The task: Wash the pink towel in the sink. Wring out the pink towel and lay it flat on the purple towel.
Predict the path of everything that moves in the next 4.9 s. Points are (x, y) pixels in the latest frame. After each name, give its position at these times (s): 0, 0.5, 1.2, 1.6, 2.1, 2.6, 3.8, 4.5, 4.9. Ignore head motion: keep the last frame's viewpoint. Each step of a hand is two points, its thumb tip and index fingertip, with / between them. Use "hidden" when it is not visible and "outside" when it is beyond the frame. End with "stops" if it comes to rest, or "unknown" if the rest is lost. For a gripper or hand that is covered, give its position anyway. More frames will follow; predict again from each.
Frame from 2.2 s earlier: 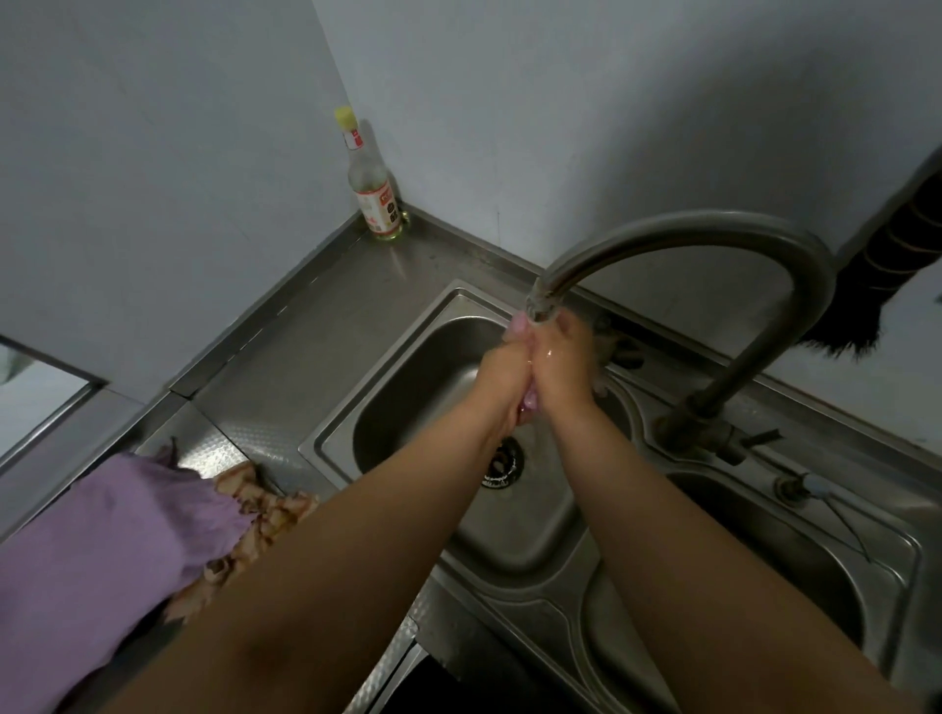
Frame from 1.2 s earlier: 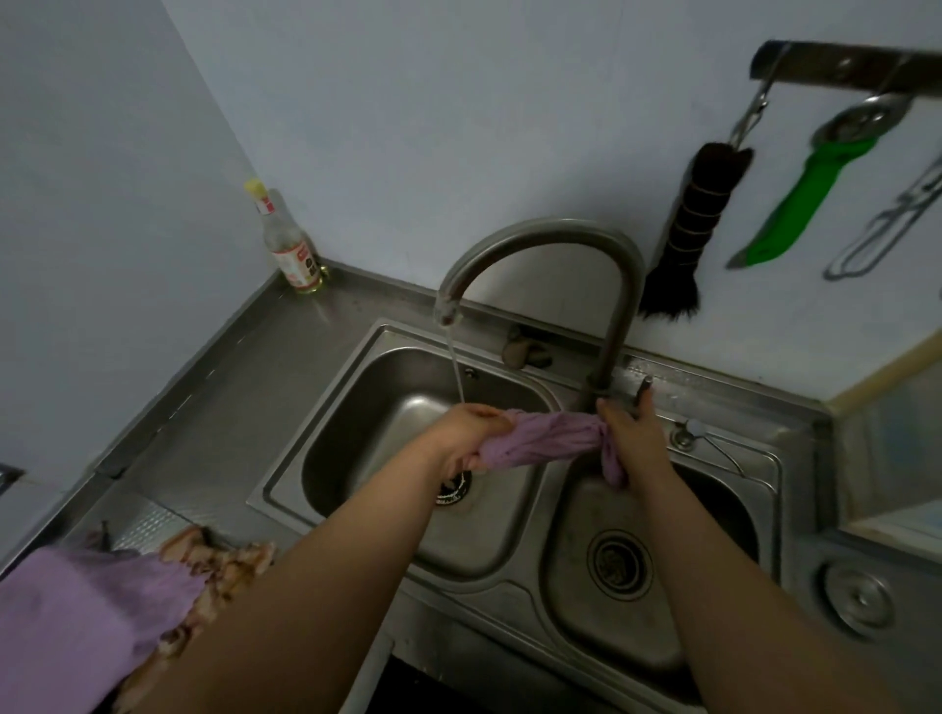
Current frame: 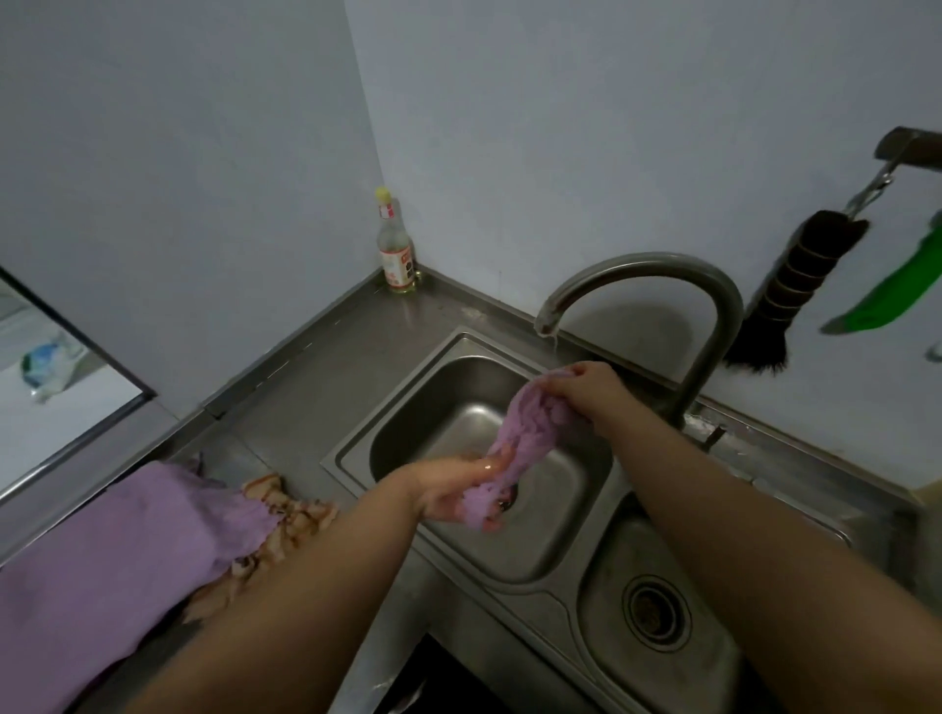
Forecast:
pink towel: (518, 439) (472, 443) (517, 447) (526, 394) (515, 475) (537, 413) (530, 400) (430, 450) (280, 495)
left hand: (515, 454)/(524, 475) (501, 461)/(509, 459) (508, 410)/(508, 395) (501, 407)/(491, 404) (563, 475)/(559, 497) (530, 408)/(535, 395) (536, 385)/(538, 368) (437, 437)/(422, 443) (207, 427)/(225, 438)
right hand: (539, 385)/(553, 382) (539, 445)/(497, 394) (483, 442)/(500, 441) (521, 413)/(521, 398) (536, 429)/(521, 404) (517, 443)/(534, 438) (492, 413)/(505, 418) (435, 418)/(446, 416) (236, 414)/(268, 441)

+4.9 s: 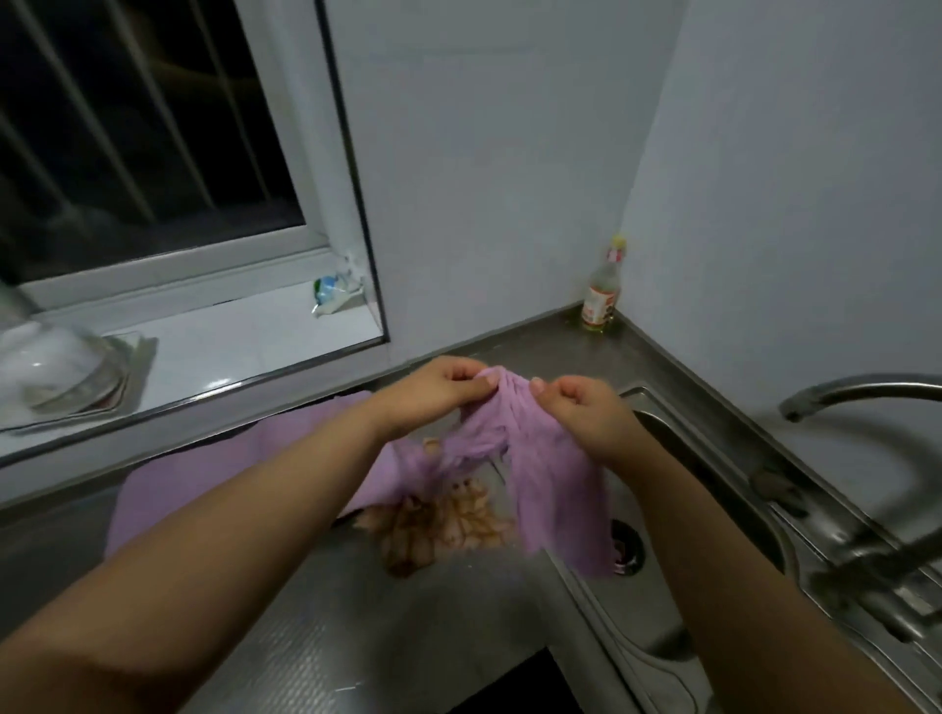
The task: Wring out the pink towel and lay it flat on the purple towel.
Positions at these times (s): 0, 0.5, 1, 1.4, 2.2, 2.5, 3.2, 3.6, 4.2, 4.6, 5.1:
pink towel: (533, 459) (356, 446) (263, 455) (282, 444) (230, 383) (267, 435) (234, 384) (256, 394) (276, 432) (285, 466) (292, 480)
left hand: (495, 382)/(493, 396) (317, 354)/(298, 391) (202, 354)/(217, 401) (144, 460)/(136, 466) outside outside outside outside/(7, 355) (89, 440)/(68, 450) (112, 535)/(93, 544) (134, 614)/(122, 610)
right hand: (529, 382)/(550, 412) (353, 393)/(381, 357) (238, 413)/(237, 395) (224, 346)/(229, 364) (283, 316)/(272, 314) (343, 349)/(355, 357) (328, 288)/(317, 298) (325, 277)/(320, 285) (363, 363)/(365, 379) (387, 469)/(397, 466) (415, 506)/(418, 486)

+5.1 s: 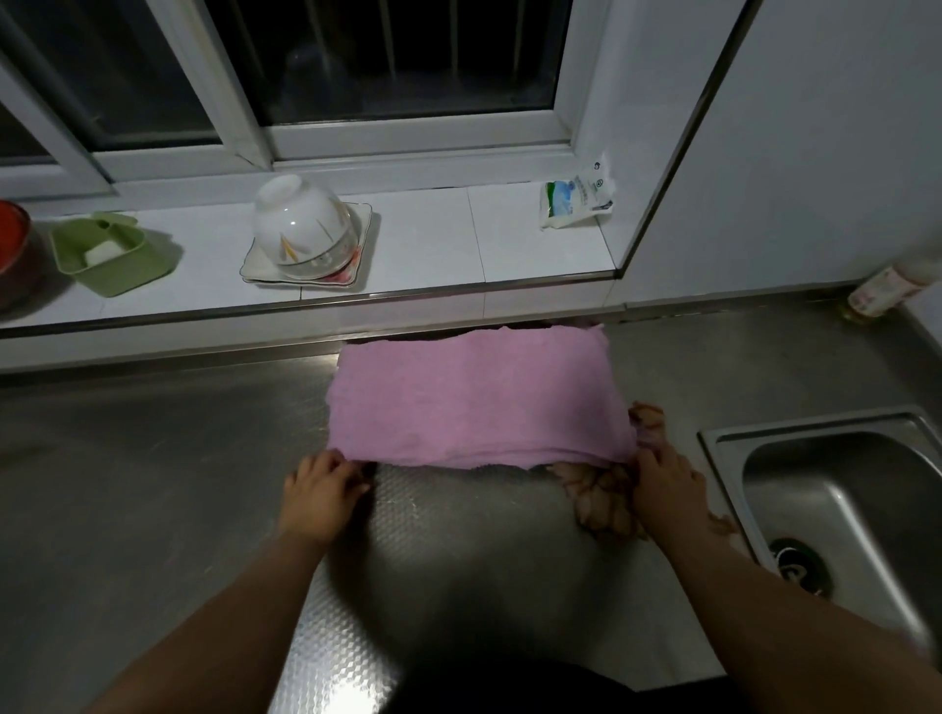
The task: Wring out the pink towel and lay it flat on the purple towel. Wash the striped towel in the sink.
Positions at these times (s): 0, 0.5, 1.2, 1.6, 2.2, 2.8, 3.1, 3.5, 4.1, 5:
orange striped towel: (618, 501) (618, 501) (668, 499) (659, 493) (832, 517) outside outside outside outside outside
left hand: (362, 492)/(352, 484) (470, 449)/(475, 424) (532, 493)/(533, 469) (585, 498)/(582, 482) (855, 561)/(805, 492) outside outside outside outside outside
right hand: (637, 482)/(638, 459) (545, 456)/(527, 432) (610, 492)/(612, 482) (669, 508)/(683, 491) (907, 505)/(926, 508) outside outside outside outside outside

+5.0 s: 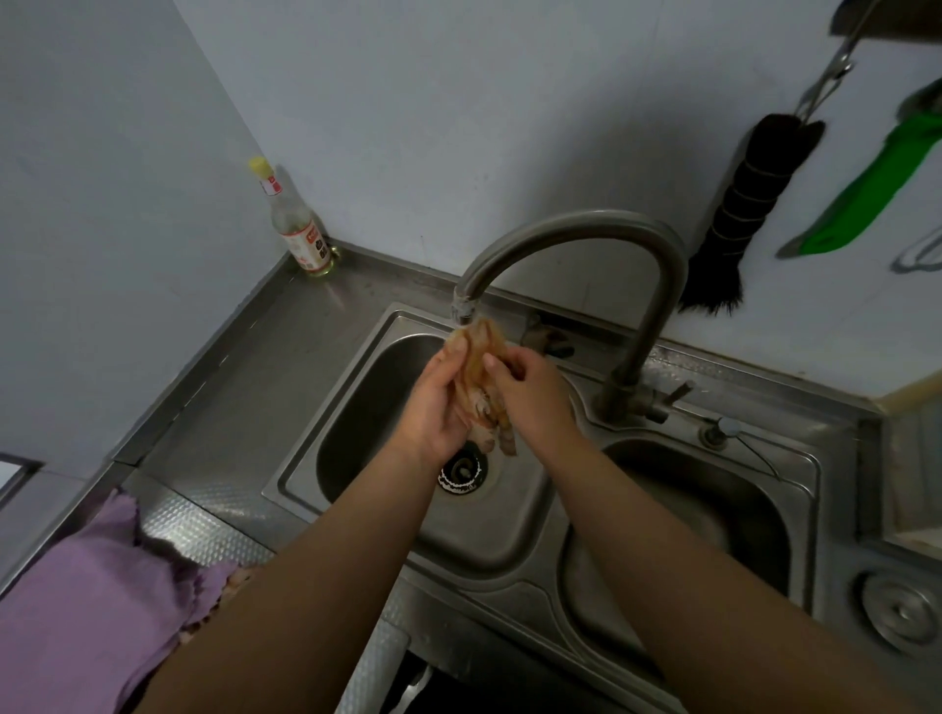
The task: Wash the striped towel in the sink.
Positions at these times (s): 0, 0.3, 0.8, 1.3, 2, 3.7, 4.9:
orange striped towel: (483, 380) (474, 374) (467, 407) (470, 430) (476, 408) (464, 391) (470, 372)
left hand: (468, 344)/(488, 346) (454, 355)/(468, 366) (461, 340)/(480, 350) (451, 330)/(468, 347) (467, 342)/(490, 352) (457, 343)/(477, 353) (426, 316)/(439, 352)
right hand: (491, 352)/(482, 353) (503, 315)/(498, 337) (459, 324)/(456, 351) (455, 332)/(445, 358) (475, 326)/(469, 346) (486, 335)/(479, 345) (482, 312)/(481, 339)

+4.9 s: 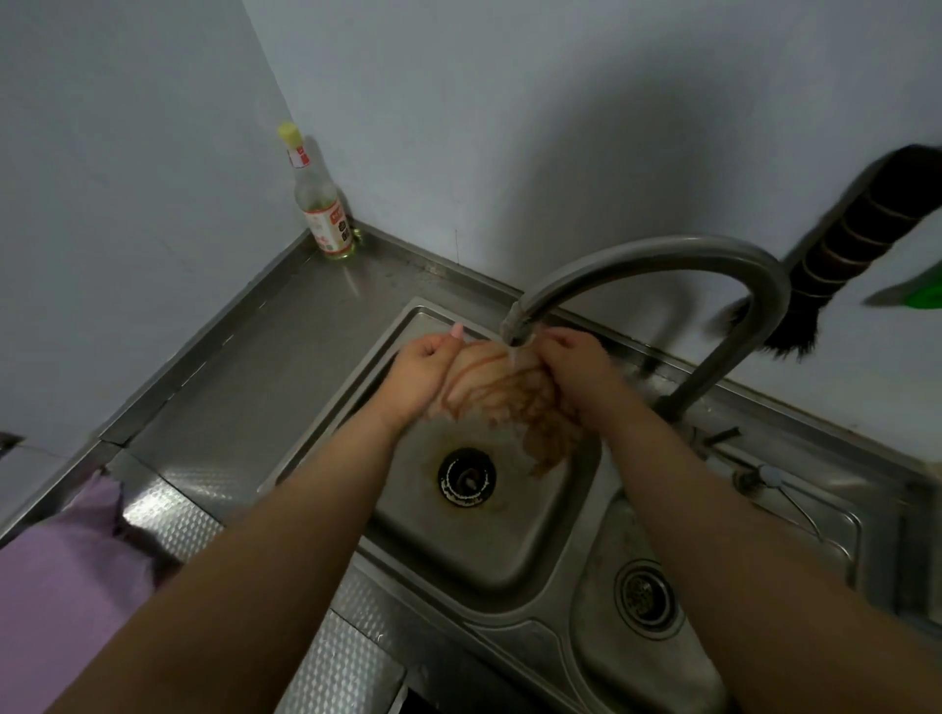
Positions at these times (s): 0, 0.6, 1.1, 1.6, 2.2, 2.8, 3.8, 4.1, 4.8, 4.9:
orange striped towel: (508, 395) (518, 461) (509, 452) (500, 445) (513, 399) (481, 471) (486, 372) (489, 432) (508, 430) (501, 426)
left hand: (465, 327)/(474, 368) (508, 351)/(527, 356) (501, 340)/(518, 349) (493, 346)/(514, 350) (483, 374)/(494, 394) (478, 334)/(505, 346) (446, 327)/(474, 346) (485, 325)/(502, 346) (512, 350)/(530, 383) (507, 357)/(518, 377)
right hand: (529, 329)/(526, 360) (523, 329)/(507, 353) (508, 330)/(496, 356) (495, 339)/(487, 372) (536, 306)/(511, 332) (475, 328)/(474, 356) (515, 329)/(515, 340) (479, 307)/(478, 347) (501, 329)/(498, 348) (501, 321)/(492, 342)

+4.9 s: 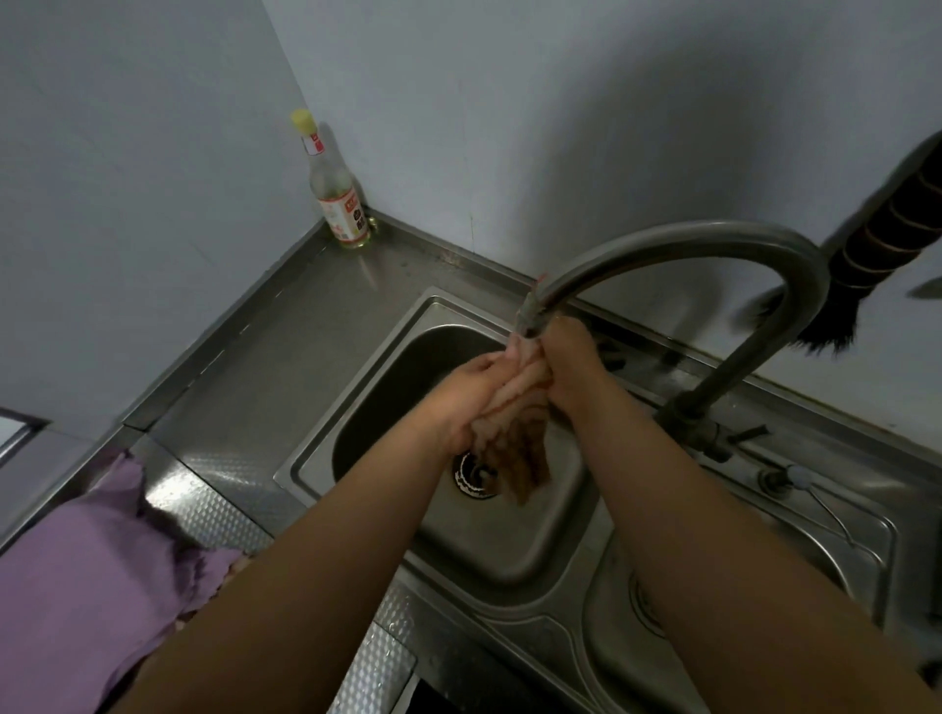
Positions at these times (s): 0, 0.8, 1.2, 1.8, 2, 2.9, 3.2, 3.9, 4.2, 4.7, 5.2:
orange striped towel: (514, 420) (529, 465) (488, 398) (524, 400) (534, 381) (519, 440) (502, 443) (519, 416) (506, 404) (490, 377) (498, 398)
left hand: (521, 349)/(532, 369) (509, 337)/(531, 354) (485, 298)/(487, 320) (500, 338)/(513, 365) (508, 345)/(505, 404) (492, 333)/(514, 358) (505, 344)/(525, 362) (515, 357)/(545, 374) (517, 377)/(506, 394) (455, 364)/(476, 364) (503, 366)/(529, 378)
right hand: (515, 312)/(505, 334) (505, 319)/(498, 359) (506, 399)/(484, 418) (543, 311)/(518, 341) (554, 296)/(532, 324) (499, 339)/(493, 373) (507, 349)/(502, 386) (515, 335)/(515, 369) (526, 334)/(517, 382) (518, 379)/(514, 346) (505, 318)/(493, 348)

